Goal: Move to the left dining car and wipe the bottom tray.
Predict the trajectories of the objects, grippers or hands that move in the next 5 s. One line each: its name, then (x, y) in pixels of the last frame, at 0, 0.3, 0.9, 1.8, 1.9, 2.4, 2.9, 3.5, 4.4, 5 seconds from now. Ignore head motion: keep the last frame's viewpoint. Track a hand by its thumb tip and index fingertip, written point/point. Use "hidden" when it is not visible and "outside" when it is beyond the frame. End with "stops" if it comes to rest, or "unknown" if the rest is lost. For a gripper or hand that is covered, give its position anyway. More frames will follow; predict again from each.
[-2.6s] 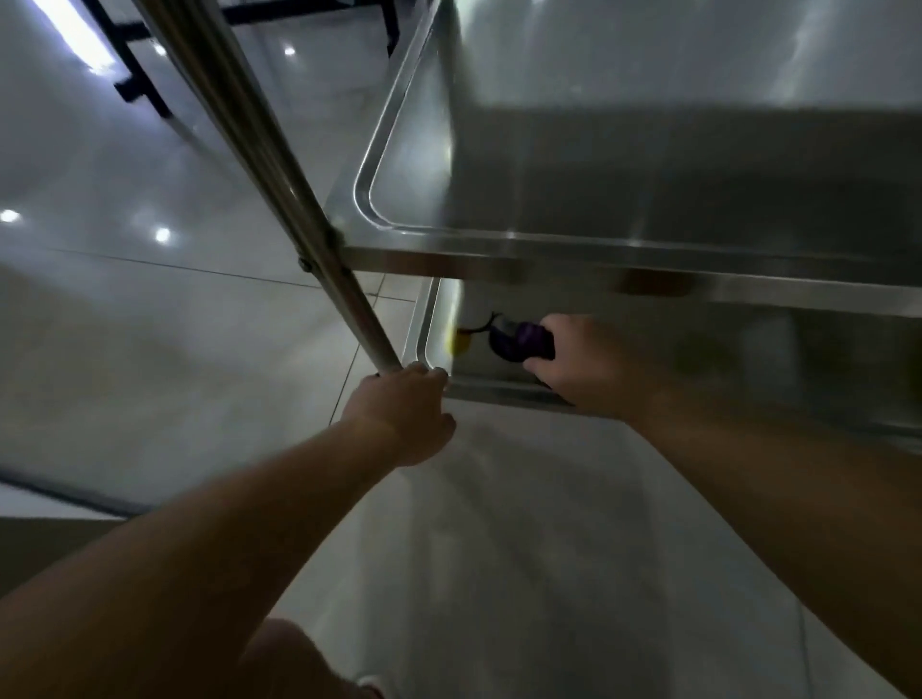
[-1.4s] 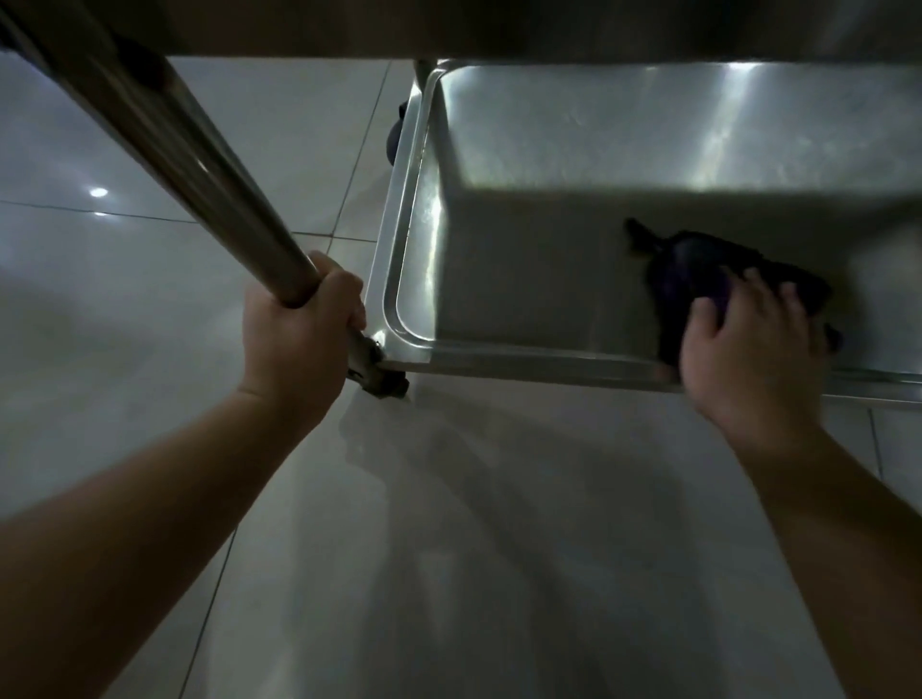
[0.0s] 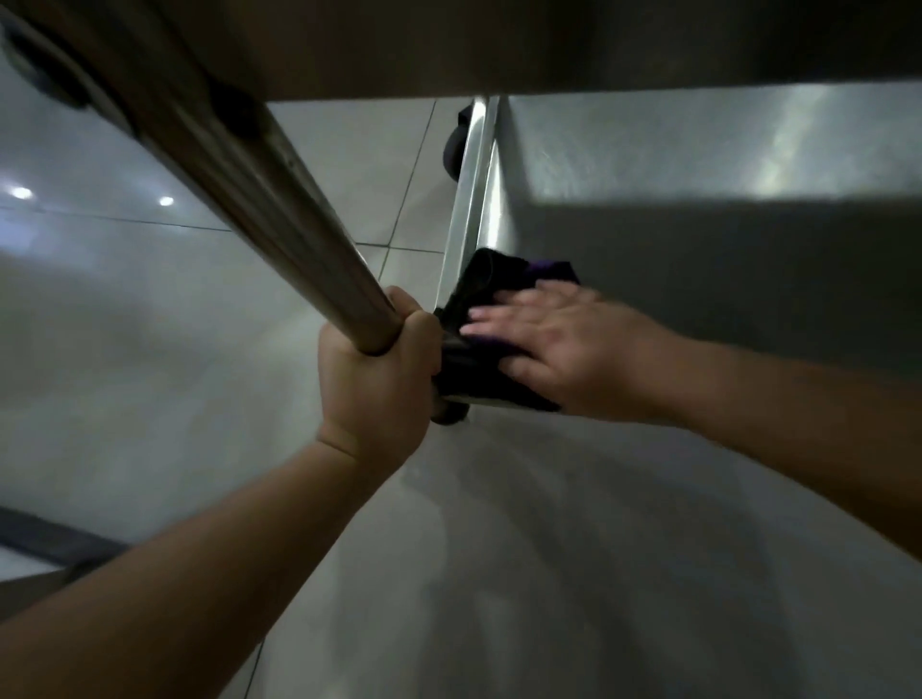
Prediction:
dark purple cleaning cloth: (501, 314) (553, 153) (530, 336) (903, 375) outside outside outside outside outside outside
left hand: (428, 323)/(428, 347) (430, 323)/(426, 348) (424, 329)/(421, 346) (703, 409)/(685, 379) (725, 409)/(705, 379) (776, 322)/(722, 273) (759, 345)/(696, 282) stops
right hand: (497, 358)/(465, 319) (527, 150)/(538, 121) (510, 380)/(499, 328) (909, 425)/(852, 357) outside/(882, 359) outside outside outside outside outside

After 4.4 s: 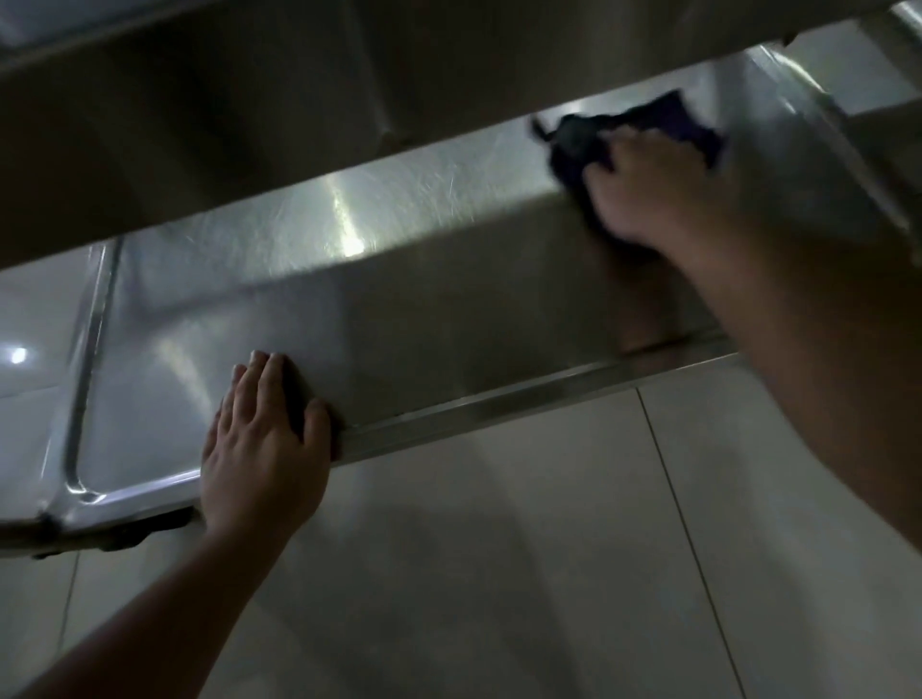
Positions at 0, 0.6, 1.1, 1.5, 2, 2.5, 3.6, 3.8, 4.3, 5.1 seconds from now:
dark purple cleaning cloth: (631, 159) (818, 231) (385, 246) (606, 272) (455, 273) (354, 225) (461, 355) (548, 335) (838, 209) (452, 327)
left hand: (319, 398)/(271, 349) (313, 396)/(266, 348) (314, 394)/(267, 348) (305, 393)/(268, 345) (171, 420)/(139, 372) (167, 425)/(132, 374) (184, 433)/(158, 374) (262, 410)/(243, 348) (429, 388)/(400, 329) (400, 405)/(379, 347)
right hand: (597, 166)/(614, 154) (823, 237)/(842, 237) (360, 282)/(369, 239) (593, 301)/(606, 258) (424, 317)/(450, 268) (326, 252)/(346, 214) (459, 407)/(441, 349) (540, 382)/(528, 324) (794, 214)/(819, 192) (441, 365)/(454, 326)

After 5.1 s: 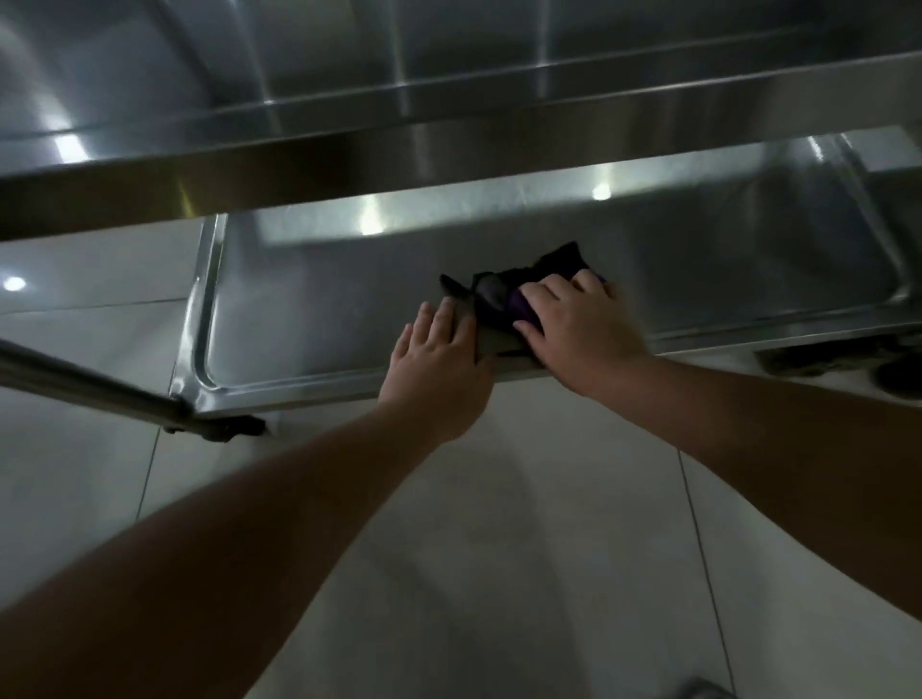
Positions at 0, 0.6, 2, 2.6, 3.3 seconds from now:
dark purple cleaning cloth: (533, 294) (578, 594) hidden hidden hidden
left hand: (489, 349)/(471, 302) (419, 655)/(377, 549) unknown
right hand: (522, 322)/(532, 294) (608, 604)/(640, 598) unknown

